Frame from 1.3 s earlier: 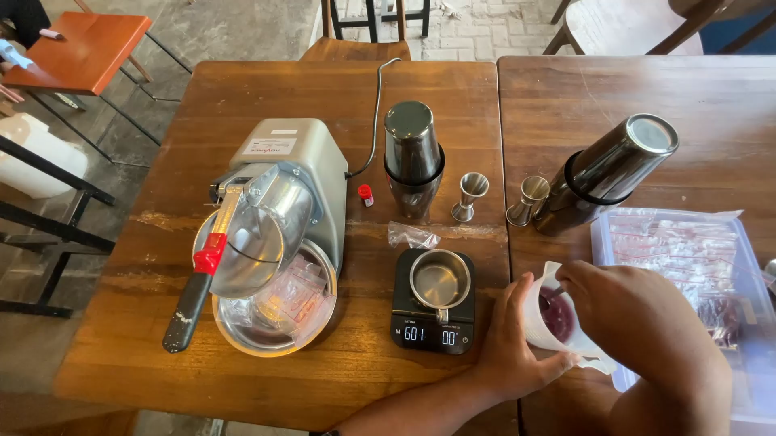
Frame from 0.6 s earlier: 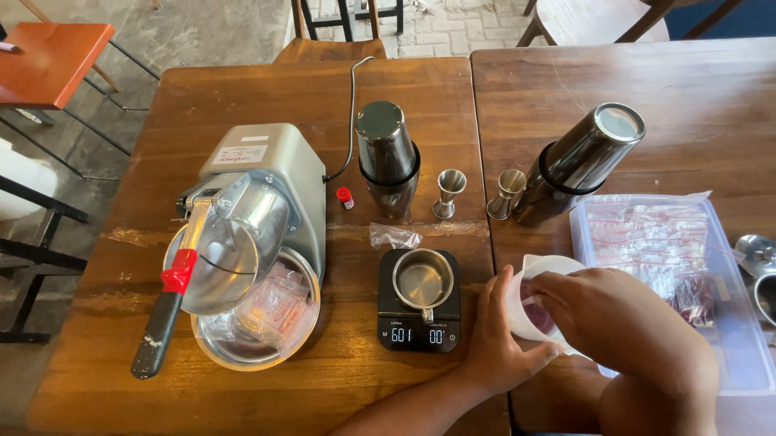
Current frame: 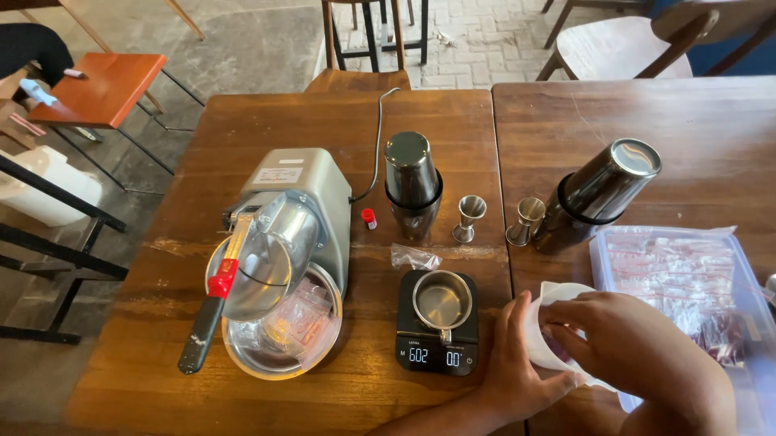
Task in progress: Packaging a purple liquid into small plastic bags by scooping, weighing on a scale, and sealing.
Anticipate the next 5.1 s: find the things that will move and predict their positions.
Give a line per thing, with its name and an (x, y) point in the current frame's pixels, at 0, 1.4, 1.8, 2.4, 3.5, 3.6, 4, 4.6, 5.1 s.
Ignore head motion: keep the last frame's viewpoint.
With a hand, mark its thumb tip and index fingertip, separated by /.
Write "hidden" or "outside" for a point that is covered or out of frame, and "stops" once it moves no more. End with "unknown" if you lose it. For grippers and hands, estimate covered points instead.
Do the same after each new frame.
metal spoon: hidden hidden (572, 309) (560, 311) (557, 308) (558, 308) (564, 311) (562, 313) (569, 336)
right hand: (554, 333)/(560, 348) (572, 326)/(572, 342) (587, 314)/(577, 302) (583, 325)/(557, 307) (588, 321)/(555, 309) (575, 328)/(570, 338) (590, 320)/(569, 306) (598, 325)/(563, 310) (579, 326)/(573, 331)

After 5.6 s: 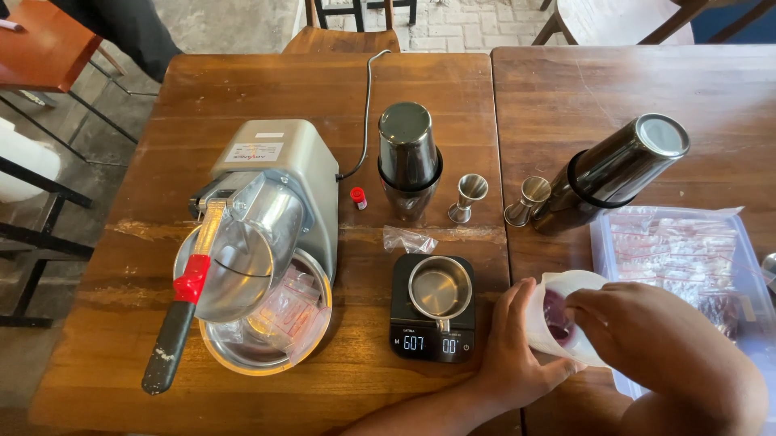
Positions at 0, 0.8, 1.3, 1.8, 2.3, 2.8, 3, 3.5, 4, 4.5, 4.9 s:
metal spoon: (566, 322) (559, 303) (563, 297) (569, 312) (566, 300) (570, 300) hidden hidden hidden hidden hidden
right hand: (588, 320)/(578, 323) (600, 311)/(568, 303) (601, 306)/(579, 306) (599, 310)/(588, 320) (584, 300)/(569, 289) (590, 296)/(575, 286) (577, 323)/(568, 340) (585, 319)/(570, 336) (570, 333)/(573, 343) (574, 331)/(572, 341) (576, 323)/(562, 323)

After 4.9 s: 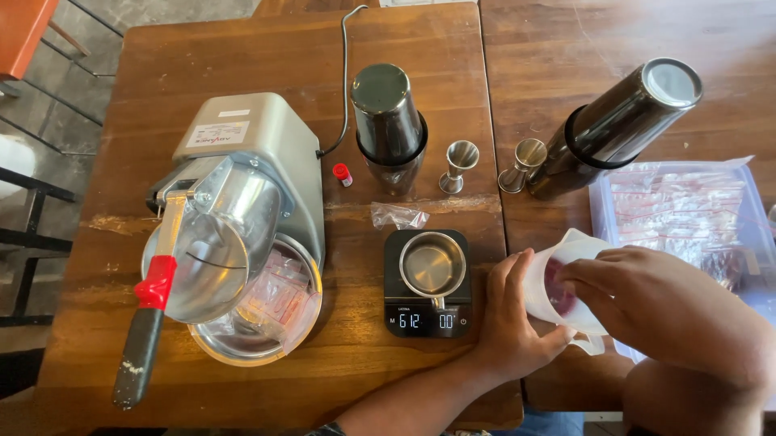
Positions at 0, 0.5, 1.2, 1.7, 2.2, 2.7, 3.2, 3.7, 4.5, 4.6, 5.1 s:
right hand: (574, 293)/(560, 293) (579, 305)/(571, 312) (602, 270)/(587, 277) (588, 279)/(560, 272) (589, 282)/(561, 282) (587, 290)/(570, 304) (587, 292)/(571, 310) (568, 298)/(565, 308) (583, 287)/(565, 294) (566, 295)/(565, 308) (575, 294)/(568, 304)

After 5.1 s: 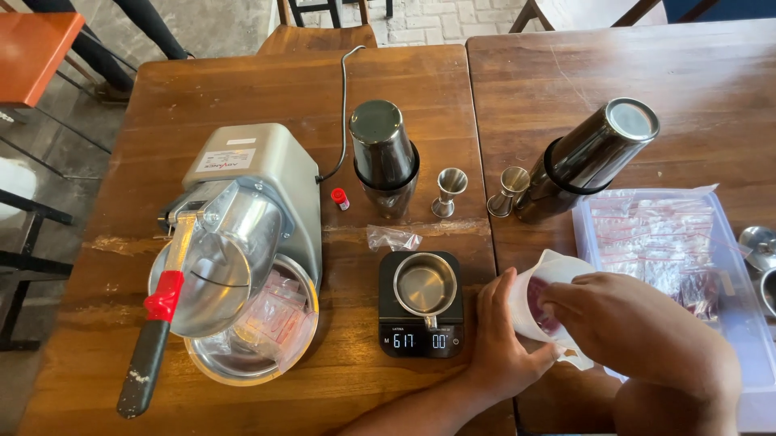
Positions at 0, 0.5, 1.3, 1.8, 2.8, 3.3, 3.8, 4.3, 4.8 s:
translucent plastic measuring jug: (548, 302) (546, 301) (545, 300) (543, 302) (542, 317) (552, 295) (497, 295) (476, 287) (462, 288)
metal spoon: hidden hidden hidden hidden (575, 328) (597, 303) (553, 286) hidden hidden
left hand: (556, 344)/(511, 273) (558, 346)/(510, 273) (558, 345)/(510, 271) (561, 348)/(511, 274) outside/(536, 396) (415, 385)/(359, 310) (436, 388)/(375, 313) (432, 380)/(373, 307) (431, 376)/(374, 307)
right hand: (561, 312)/(555, 322) (562, 307)/(552, 321) (559, 311)/(550, 324) (560, 315)/(556, 322) (608, 326)/(582, 320) (630, 290)/(605, 296) (550, 271)/(553, 281) (516, 270)/(532, 275) (505, 267)/(520, 278)

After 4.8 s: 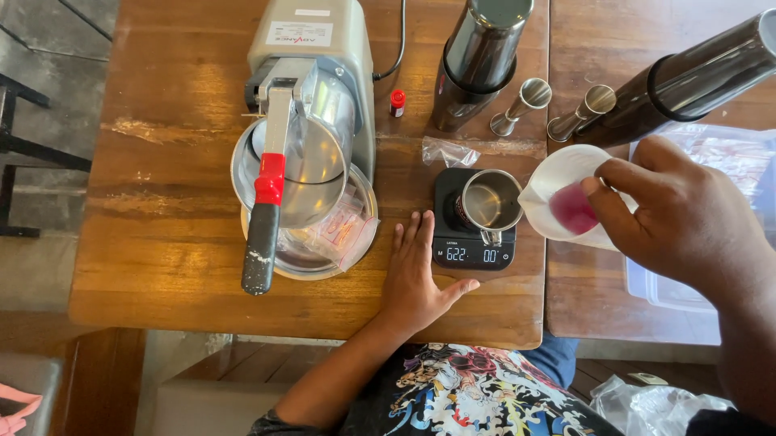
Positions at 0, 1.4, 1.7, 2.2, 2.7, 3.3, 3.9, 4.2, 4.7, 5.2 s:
translucent plastic measuring jug: (572, 197) (575, 198) (587, 203) (622, 235) stops
metal spoon: hidden hidden hidden (648, 257) (648, 270) (649, 270) (667, 265) stops
small clear plastic zip bag: (450, 153) (450, 153) (450, 153) (450, 153) (448, 151) (439, 175) (513, 272) (501, 296) (494, 316) (501, 306)
left hand: (477, 283)/(431, 216) (476, 282)/(430, 215) (476, 283)/(427, 217) (435, 165)/(442, 143) (426, 158)/(443, 134) (417, 188)/(414, 160) (498, 288)/(471, 230) (492, 314)/(482, 263) (523, 360)/(506, 308) (491, 317)/(490, 307)
right hand: (594, 184)/(606, 197) (596, 188)/(604, 196) (615, 188)/(627, 204) (682, 254)/(651, 256) (658, 266)/(640, 265) (660, 260)/(674, 265) (528, 310)/(553, 254) (525, 294)/(532, 297) (510, 315)/(513, 310) (530, 325)/(524, 305)

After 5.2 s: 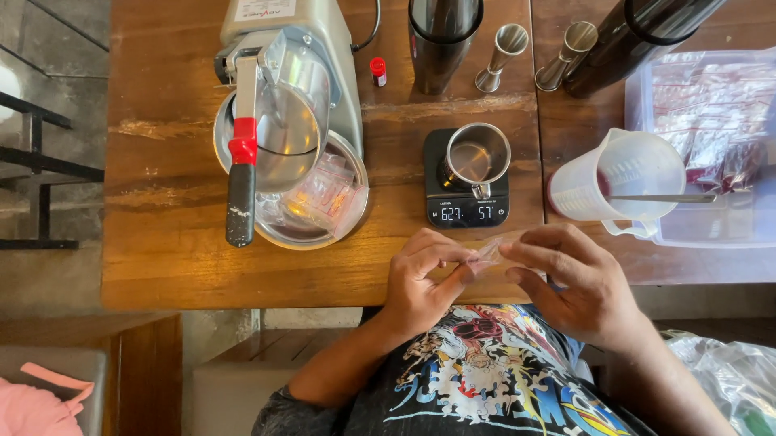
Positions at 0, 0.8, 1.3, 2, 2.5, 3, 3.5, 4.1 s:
small steel cup with handle: (477, 155) (477, 155) (477, 155) (467, 160) (460, 170) (453, 174) (448, 180) (478, 157)
small clear plastic zip bag: (486, 254) (475, 287) (444, 246) (432, 209) (429, 213) (429, 213) (424, 213) (421, 212)
left hand: (479, 267)/(477, 257) (477, 283)/(474, 270) (438, 243)/(432, 230) (422, 212)/(420, 204) (421, 209)/(418, 203) (422, 208)/(417, 202) (423, 207)/(417, 201) (406, 217)/(407, 207)
right hand: (514, 268)/(504, 247) (485, 292)/(484, 292) (494, 218)/(508, 191) (490, 194)/(485, 201) (484, 208)/(485, 210) (476, 219)/(477, 218) (469, 222)/(471, 222) (503, 191)/(496, 202)

